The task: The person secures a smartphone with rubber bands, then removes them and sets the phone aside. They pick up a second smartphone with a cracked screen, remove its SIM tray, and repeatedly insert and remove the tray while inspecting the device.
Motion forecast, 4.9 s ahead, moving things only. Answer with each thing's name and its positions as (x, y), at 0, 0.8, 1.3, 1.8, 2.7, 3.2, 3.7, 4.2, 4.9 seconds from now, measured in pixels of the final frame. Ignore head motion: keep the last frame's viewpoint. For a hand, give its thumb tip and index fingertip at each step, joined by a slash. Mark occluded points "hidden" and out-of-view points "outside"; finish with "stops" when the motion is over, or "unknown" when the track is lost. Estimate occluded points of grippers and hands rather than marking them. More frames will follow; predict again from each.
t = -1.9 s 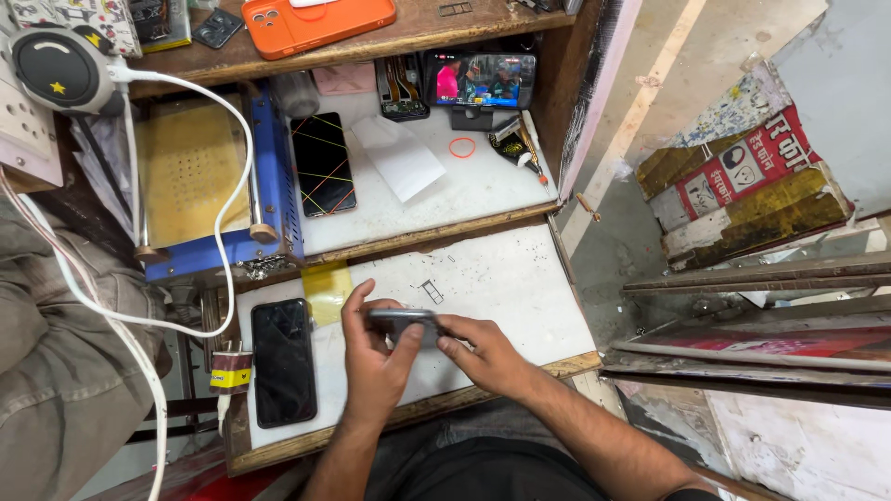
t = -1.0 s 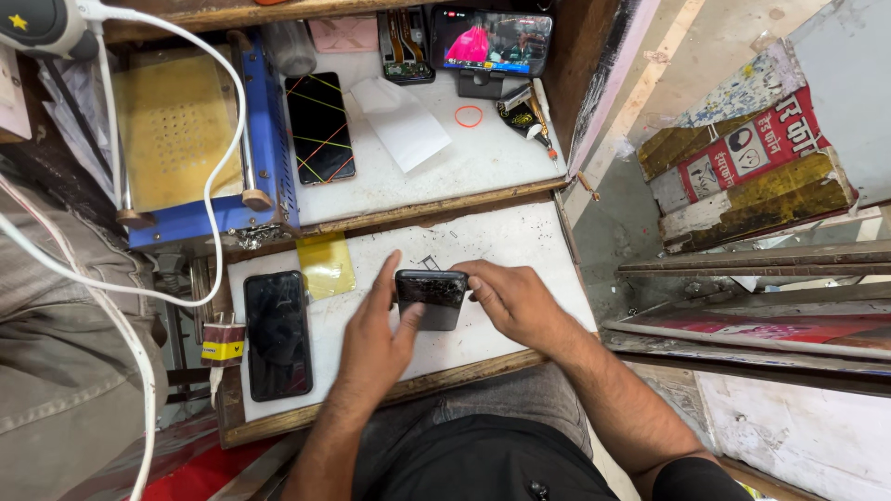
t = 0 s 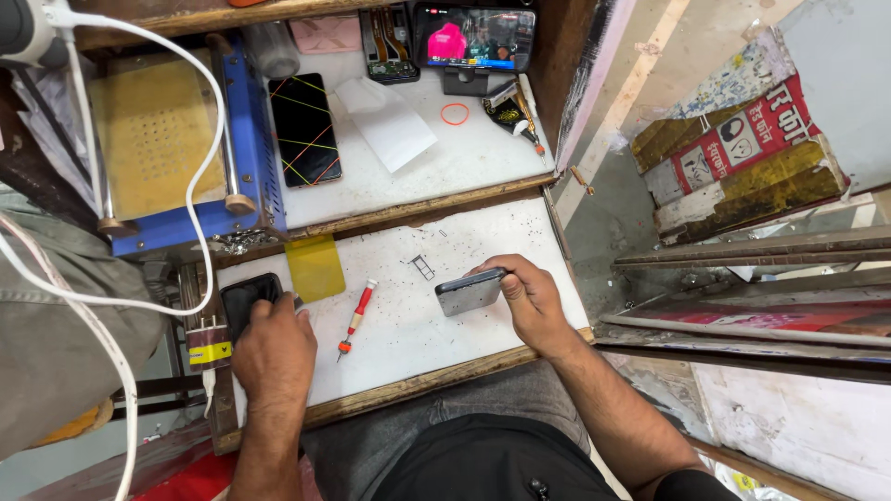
smartphone with cracked screen: (469, 291) (462, 288) (466, 287) (446, 292) (427, 298) (423, 298) (415, 285) (426, 276) (433, 278)
small red screwdriver: (358, 316) (358, 316) (358, 316) (388, 320) (325, 299) stops
thin metal prying blade: (298, 302) (322, 277) (334, 278) hidden hidden hidden hidden hidden (410, 257)
left hand: (308, 316)/(288, 298) (322, 305)/(308, 281) (334, 285)/(327, 280) (391, 322)/(384, 309) (402, 293)/(416, 268) (400, 292)/(410, 270) (415, 286)/(419, 265) (408, 265)/(418, 244) (416, 268)/(425, 242)
right hand: (503, 278)/(482, 269) (496, 274)/(472, 267) (508, 270)/(474, 265) (482, 275)/(453, 272) (441, 276)/(416, 276) (430, 276)/(408, 274) (423, 269)/(406, 261) (409, 264)/(410, 239) (414, 265)/(418, 238)

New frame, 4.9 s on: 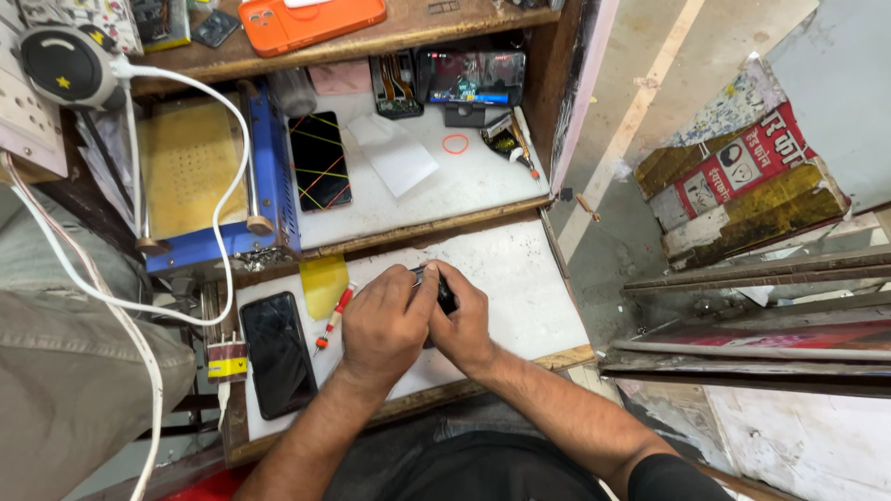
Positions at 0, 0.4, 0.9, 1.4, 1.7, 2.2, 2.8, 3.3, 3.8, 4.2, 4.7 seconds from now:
smartphone with cracked screen: (439, 298) (438, 307) (449, 310) (451, 316) (453, 315) (456, 304) (464, 312) (445, 310) (450, 313) (451, 317) (427, 320)
thin metal prying blade: (416, 277) (412, 288) (406, 300) (424, 303) (426, 301) (429, 297) (433, 293) (428, 296) hidden hidden hidden
left hand: (422, 288)/(430, 262) (418, 285)/(429, 266) (403, 303)/(399, 293) (421, 308)/(421, 295) (418, 316)/(427, 298) (426, 297)/(436, 276) (437, 298)/(437, 284) (428, 303)/(424, 288) (436, 308)/(437, 292) (436, 304)/(440, 290) (441, 292)/(443, 283)
right hand: (421, 287)/(424, 261) (426, 288)/(425, 265) (473, 293)/(464, 284) (465, 291)/(452, 287) (458, 290)/(448, 290) (465, 278)/(459, 273) (477, 277)/(470, 276) (480, 273)/(464, 281) (473, 285)/(454, 292) (465, 295)/(455, 297) (462, 290)/(454, 290)

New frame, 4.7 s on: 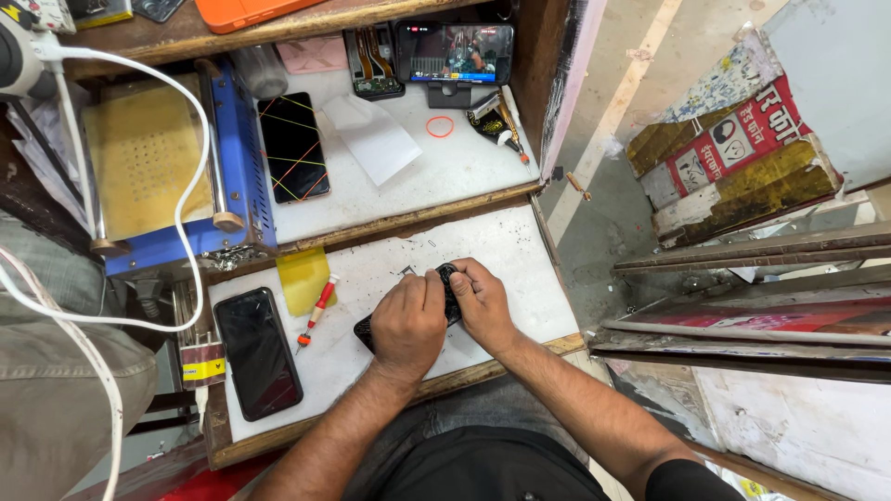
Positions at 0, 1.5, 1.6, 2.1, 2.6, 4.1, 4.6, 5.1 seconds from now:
left hand: (429, 281)/(430, 271) (405, 310)/(404, 296) (406, 312)/(405, 298) (408, 313)/(408, 296) (418, 303)/(419, 286) (422, 298)/(421, 279) (421, 299)/(423, 281) (428, 292)/(428, 280)

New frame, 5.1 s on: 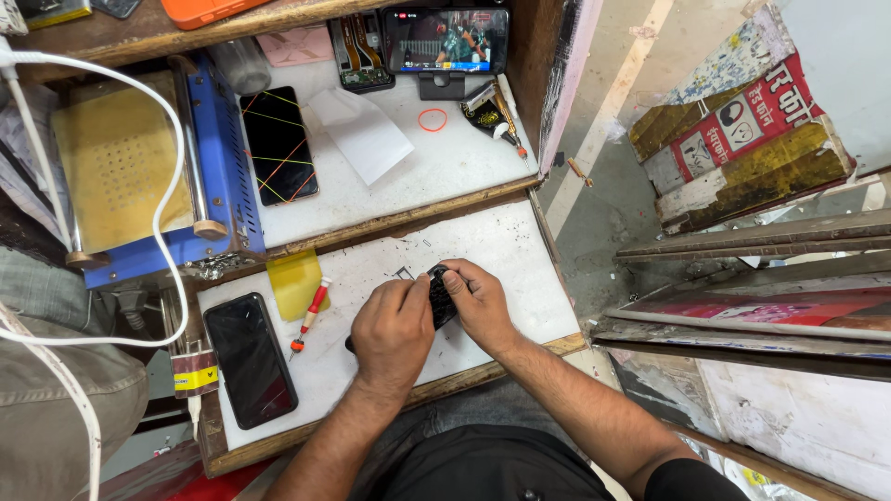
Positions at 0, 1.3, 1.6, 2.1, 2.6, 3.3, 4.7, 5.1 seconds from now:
left hand: (424, 289)/(424, 276) (427, 271)/(423, 275) (417, 282)/(418, 267) (418, 292)/(416, 275) (428, 282)/(428, 267) (420, 274)/(422, 261) (435, 270)/(431, 259) (388, 293)/(384, 284)

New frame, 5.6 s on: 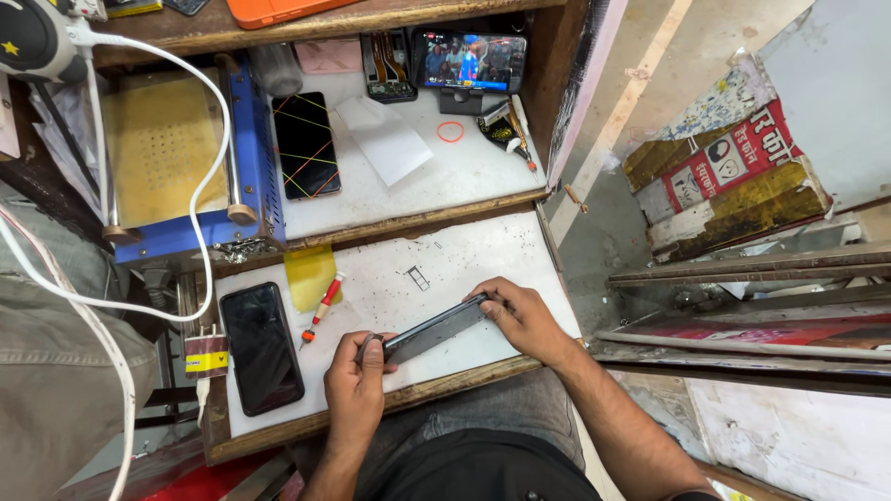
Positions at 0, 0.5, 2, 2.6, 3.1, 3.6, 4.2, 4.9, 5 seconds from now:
smartphone with cracked screen: (433, 328) (432, 306) (416, 300) (426, 300) (422, 307) (423, 303) (428, 295) (443, 309) (443, 309)
small red screwdriver: (323, 308) (328, 287) (297, 305) stops
left hand: (375, 342)/(384, 340) (333, 289)/(342, 285) (374, 277)/(374, 278) (402, 283)/(401, 285) (399, 293)/(395, 281) (404, 296)/(405, 281) (415, 276)/(413, 257) (409, 296)/(428, 275) (410, 301)/(431, 280)
right hand: (481, 306)/(472, 297) (474, 308)/(468, 296) (472, 331)/(443, 305) (447, 301)/(429, 279) (435, 288)/(420, 283) (433, 288)/(417, 282) (435, 272)/(422, 263) (451, 286)/(433, 272) (454, 290)/(435, 276)

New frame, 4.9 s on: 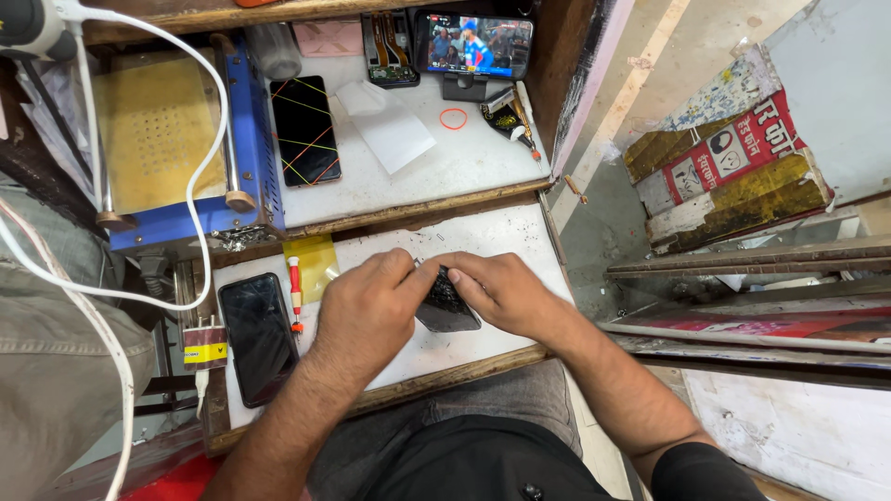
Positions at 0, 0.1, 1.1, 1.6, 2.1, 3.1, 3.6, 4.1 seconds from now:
left hand: (410, 286)/(429, 265) (412, 291)/(433, 270) (441, 322)/(446, 304) (434, 310)/(444, 297) (435, 308)/(439, 298) (419, 299)/(424, 293) (417, 303)/(432, 279) (429, 307)/(433, 289)
right hand: (452, 276)/(434, 262) (455, 280)/(437, 265) (476, 311)/(457, 290) (466, 305)/(450, 282) (466, 301)/(449, 285) (449, 297)/(434, 276) (470, 291)/(450, 276) (457, 292)/(441, 278)

